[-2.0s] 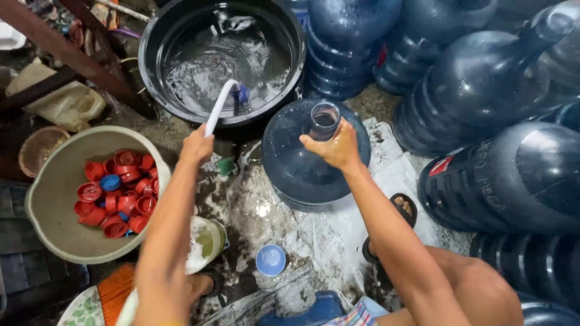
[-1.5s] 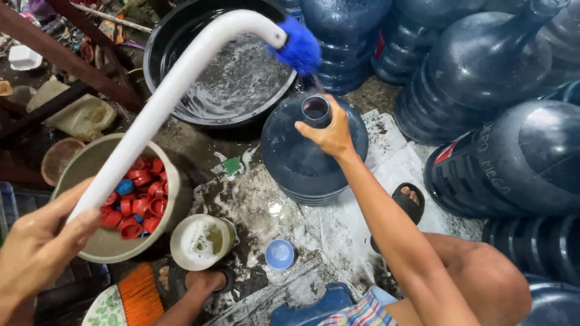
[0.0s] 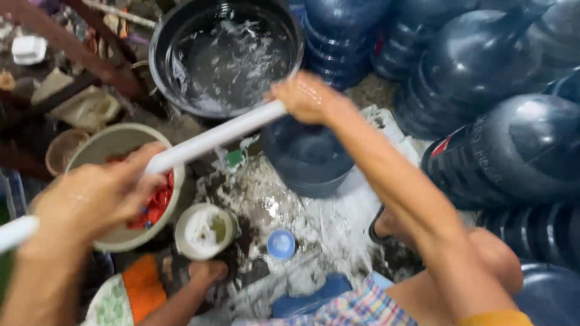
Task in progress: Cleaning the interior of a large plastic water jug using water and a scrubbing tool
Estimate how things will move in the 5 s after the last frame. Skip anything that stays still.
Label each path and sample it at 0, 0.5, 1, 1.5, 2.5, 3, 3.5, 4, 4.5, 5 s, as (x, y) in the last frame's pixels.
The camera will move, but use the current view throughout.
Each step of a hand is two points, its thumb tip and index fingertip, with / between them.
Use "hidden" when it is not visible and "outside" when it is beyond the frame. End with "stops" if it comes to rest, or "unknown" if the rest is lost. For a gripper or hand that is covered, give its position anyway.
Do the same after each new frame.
large blue plastic water jug with red label: (306, 145) (309, 152) (314, 143) (310, 166) (312, 155) (308, 152) (318, 148) (315, 151) stops
long white curved brush with blue head: (168, 160) (203, 138) (250, 213) (284, 266) (294, 259) (288, 259) (305, 252) (294, 253) (295, 251) (294, 259)
left hand: (149, 184)/(153, 149) (218, 145)/(215, 134) (243, 233)/(235, 231) (291, 268)/(290, 276) (295, 279)/(290, 291) (296, 268)/(295, 267) (306, 272)/(301, 273) (298, 274)/(299, 278) (300, 265)/(301, 263) (300, 283)/(296, 285)
right hand: (278, 95)/(273, 96) (295, 124)/(301, 106) (264, 192)/(265, 176) (314, 237)/(296, 238) (292, 230)/(288, 227) (286, 233)/(282, 234) (297, 223)/(297, 223) (292, 224)/(291, 227) (298, 226)/(294, 221) (293, 229)/(292, 232)

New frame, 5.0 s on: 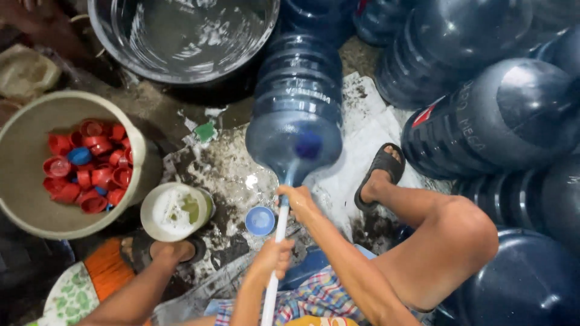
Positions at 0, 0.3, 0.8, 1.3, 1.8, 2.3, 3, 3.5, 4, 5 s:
long white curved brush with blue head: (283, 221) (282, 224) (282, 222) (273, 202) stops
left hand: (289, 243)/(286, 246) (286, 249)/(277, 256) (286, 236)/(289, 236) (273, 175)/(281, 200) (269, 175)/(275, 202) (271, 175)/(276, 202) (272, 176)/(277, 204) stops
right hand: (280, 192)/(279, 194) (278, 190)/(279, 195) (280, 193)/(281, 197) (290, 172)/(293, 185) (314, 147)/(327, 108) (309, 150)/(328, 109) (314, 146)/(330, 111) (313, 147)/(333, 113) (313, 151)/(332, 116) (313, 153)/(334, 114)

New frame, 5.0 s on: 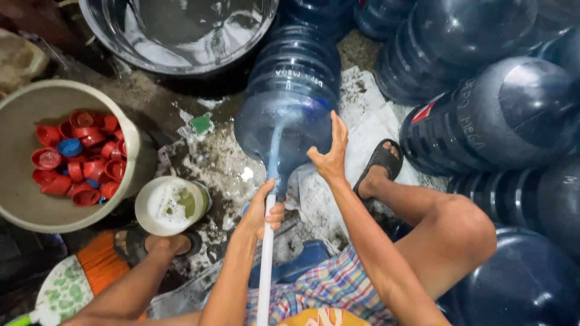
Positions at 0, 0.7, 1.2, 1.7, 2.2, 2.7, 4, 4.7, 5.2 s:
left hand: (270, 172)/(273, 204) (268, 175)/(276, 201) (268, 179)/(281, 202) (268, 177)/(277, 205) (269, 178)/(283, 200) (270, 177)/(277, 202) (266, 177)/(285, 198) stops
right hand: (310, 150)/(331, 111) (309, 146)/(331, 110) (309, 150)/(329, 111) (309, 150)/(328, 112) (308, 146)/(330, 111) (304, 148)/(329, 112) (311, 144)/(320, 111) (313, 142)/(321, 110) (313, 143)/(316, 132)

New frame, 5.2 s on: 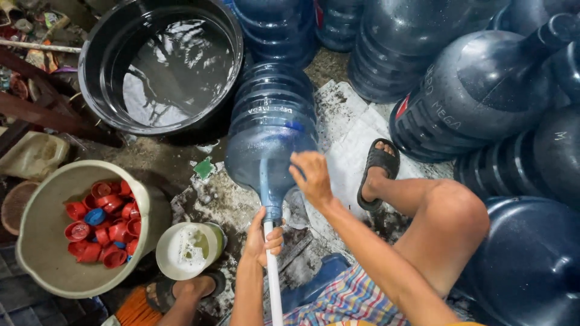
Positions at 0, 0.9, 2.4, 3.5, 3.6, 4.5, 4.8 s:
long white curved brush with blue head: (268, 227) (268, 227) (267, 232) (275, 237) (274, 236) (270, 235) (266, 238)
left hand: (257, 207)/(280, 222) (255, 208)/(279, 222) (255, 213)/(277, 228) (264, 218)/(285, 233) (262, 217)/(284, 231) (257, 216)/(280, 229) (249, 219)/(270, 218)
right hand: (293, 166)/(291, 156) (294, 169)/(292, 168) (286, 171)/(302, 141) (275, 160)/(287, 138) (246, 160)/(243, 139) (321, 181)/(314, 174) (267, 207)/(256, 204)

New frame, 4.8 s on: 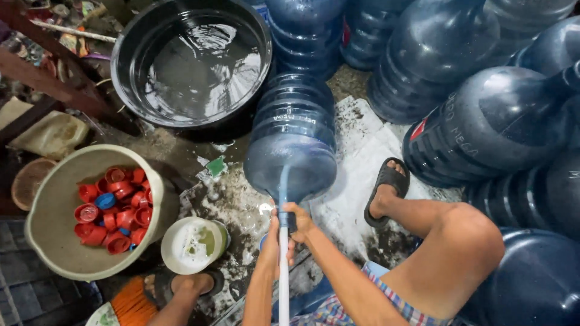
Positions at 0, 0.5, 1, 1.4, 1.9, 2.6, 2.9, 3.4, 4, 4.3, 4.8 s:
large blue plastic water jug with red label: (291, 141) (294, 137) (295, 137) (296, 135) (300, 132) (301, 130) (300, 129) (297, 133) (305, 132) (304, 132) (298, 133)
long white curved brush with blue head: (284, 237) (288, 237) (290, 246) (293, 242) (295, 238) (295, 236) (296, 233) (299, 243) (301, 246) (299, 244) (291, 241)
left hand: (270, 217)/(289, 218) (286, 237)/(284, 257) (294, 259)/(292, 268) (293, 262)/(296, 271) (297, 255)/(299, 267) (300, 245)/(303, 247) (301, 244)/(303, 244) (304, 250)/(308, 245) (304, 267)/(304, 271) (299, 255)/(303, 264) (297, 252)/(296, 254)
right hand: (286, 207)/(275, 203) (282, 204)/(277, 206) (286, 211)/(281, 207) (285, 210)/(282, 210) (290, 203)/(287, 201) (286, 205)/(284, 207) (287, 202)/(285, 201) (290, 216)/(295, 219) (291, 215)/(289, 217) (289, 215)/(290, 217) (293, 205)/(285, 202)

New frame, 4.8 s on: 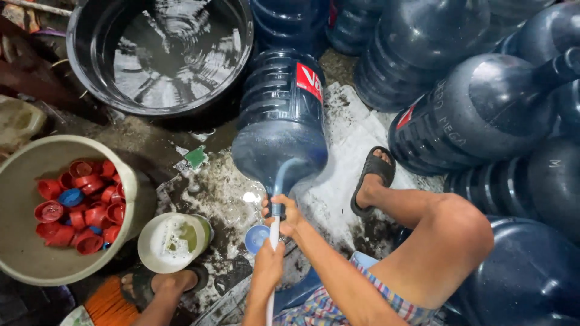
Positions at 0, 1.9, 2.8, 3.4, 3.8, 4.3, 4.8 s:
right hand: (276, 199)/(267, 196) (273, 201)/(272, 207) (275, 209)/(286, 214) (272, 204)/(268, 206) (270, 204)/(267, 207) (268, 207)/(267, 212) (270, 208)/(269, 213)

